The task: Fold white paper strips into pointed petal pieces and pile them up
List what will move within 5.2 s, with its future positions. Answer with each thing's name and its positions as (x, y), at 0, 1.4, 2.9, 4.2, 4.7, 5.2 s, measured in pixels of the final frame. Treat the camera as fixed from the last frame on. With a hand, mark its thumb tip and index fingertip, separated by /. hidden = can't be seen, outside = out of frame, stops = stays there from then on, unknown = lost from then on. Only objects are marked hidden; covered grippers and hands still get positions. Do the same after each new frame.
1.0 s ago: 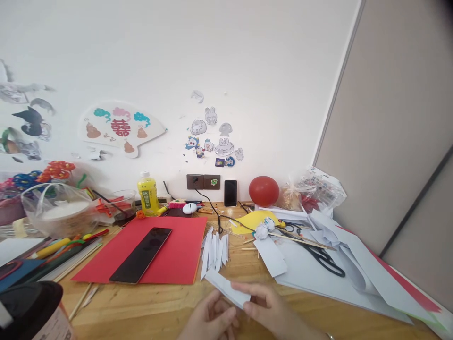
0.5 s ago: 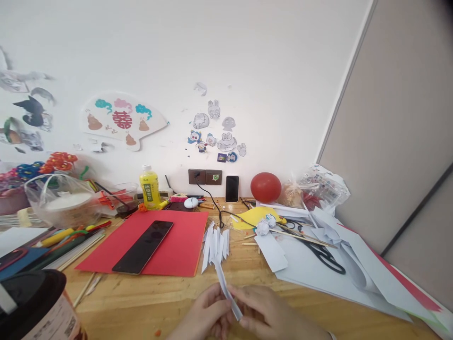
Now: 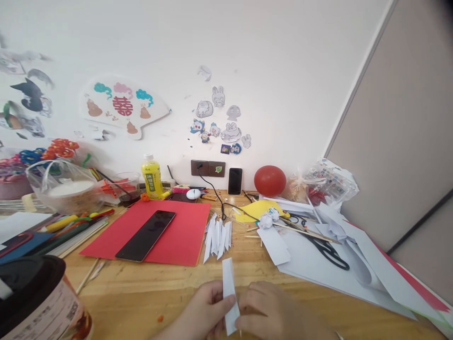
white paper strip: (229, 296) (237, 283) (237, 284) (243, 316) (259, 319) (259, 327)
left hand: (239, 298)/(233, 308) (233, 322)/(248, 316) (236, 334)/(253, 316) (244, 334)/(241, 328) unknown
right hand: (237, 321)/(240, 325) (243, 306)/(247, 304) (250, 298)/(249, 284) (248, 293)/(247, 275) (250, 296)/(251, 295) (249, 296)/(257, 308)

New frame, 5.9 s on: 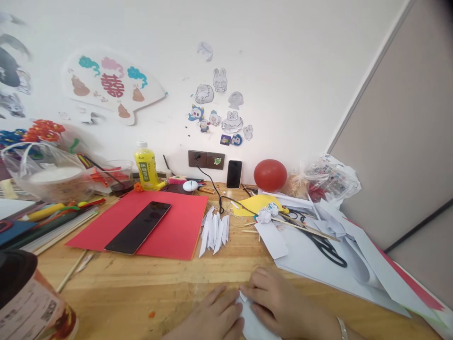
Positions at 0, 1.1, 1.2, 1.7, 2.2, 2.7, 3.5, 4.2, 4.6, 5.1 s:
white paper strip: (253, 322) (251, 323) (250, 324) (254, 322) (244, 305) (247, 302) (246, 298) (246, 299) (238, 299) (250, 327)
right hand: (252, 303)/(242, 298) (254, 307)/(243, 298) (254, 305)/(244, 299) (264, 305)/(263, 315) (262, 308)/(253, 313) (259, 313)/(257, 322) (257, 313)/(258, 312) (257, 308)/(256, 301) (252, 313)/(260, 294) (248, 304)/(255, 295)

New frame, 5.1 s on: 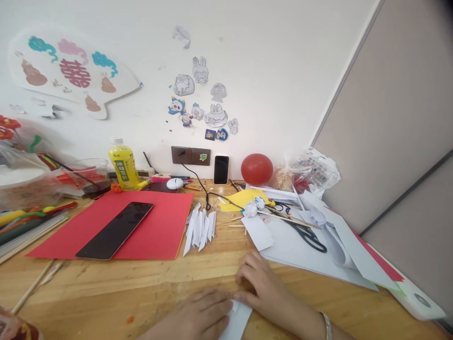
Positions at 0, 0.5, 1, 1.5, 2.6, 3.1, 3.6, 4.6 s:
white paper strip: (236, 319) (241, 313) (242, 318) (240, 322) (239, 326) (243, 324) (235, 301) (224, 286)
right hand: (235, 297)/(241, 288) (242, 295)/(243, 295) (242, 290)/(241, 293) (237, 293)/(235, 301) (241, 299)/(239, 308) (246, 297)/(245, 305) (245, 308)/(247, 302) (240, 283)/(242, 294)

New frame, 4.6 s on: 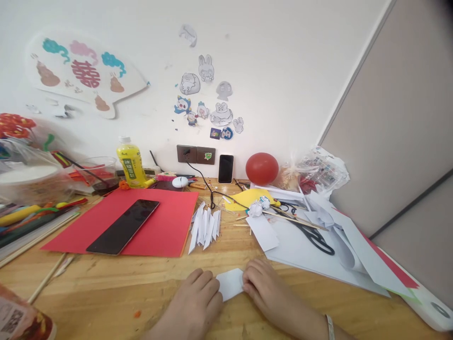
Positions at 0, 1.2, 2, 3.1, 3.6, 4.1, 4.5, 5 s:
white paper strip: (229, 284) (227, 280) (224, 283) (216, 298) (218, 296) (225, 298) (228, 285) (230, 286)
left hand: (220, 290)/(215, 310) (208, 281)/(213, 290) (209, 316)/(215, 295) (211, 298)/(213, 279) (225, 289)/(221, 296) (215, 293)/(210, 304) (213, 301)/(215, 283) (220, 295)/(222, 295)
right hand: (245, 282)/(246, 294) (243, 279)/(243, 287) (245, 281)/(245, 281) (242, 296)/(226, 297) (241, 290)/(229, 297) (239, 289)/(236, 301) (237, 289)/(241, 295) (240, 290)/(245, 293)

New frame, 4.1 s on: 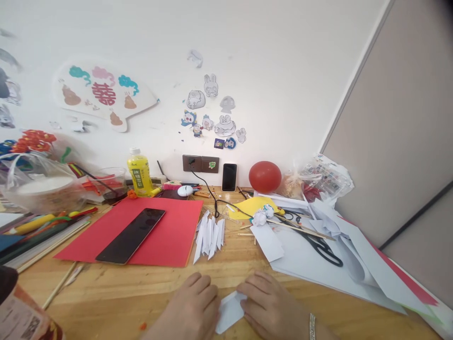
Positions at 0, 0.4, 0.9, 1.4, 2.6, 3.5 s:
white paper strip: (231, 311) (234, 297) (236, 298) (235, 296) (233, 292) (232, 291)
left hand: (221, 305)/(216, 317) (218, 314)/(220, 294) (226, 307)/(228, 307) (217, 301)/(221, 314) (213, 289)/(219, 304) (212, 287)/(216, 295)
right hand: (245, 302)/(243, 315) (243, 302)/(248, 308) (246, 302)/(251, 306) (249, 293)/(249, 307) (251, 289)/(251, 297) (250, 288)/(253, 296)

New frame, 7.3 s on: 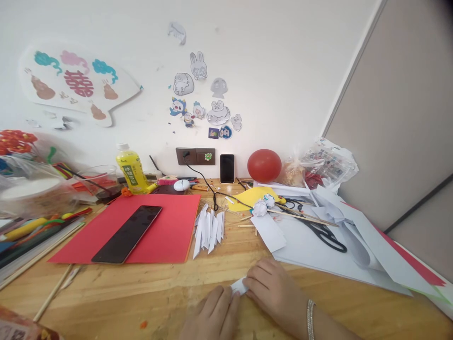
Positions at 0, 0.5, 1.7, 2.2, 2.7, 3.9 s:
white paper strip: (239, 287) (234, 311) (239, 305) (240, 303) (241, 306) (238, 293)
left hand: (230, 311)/(237, 298) (230, 287)/(235, 279) (240, 296)/(232, 313) (236, 288)/(235, 315) (237, 290)/(234, 320) (232, 283)/(230, 304)
right hand: (246, 283)/(245, 290) (256, 292)/(244, 293) (244, 300)/(243, 305) (246, 295)/(243, 304) (242, 304)/(242, 308) (247, 299)/(244, 295)

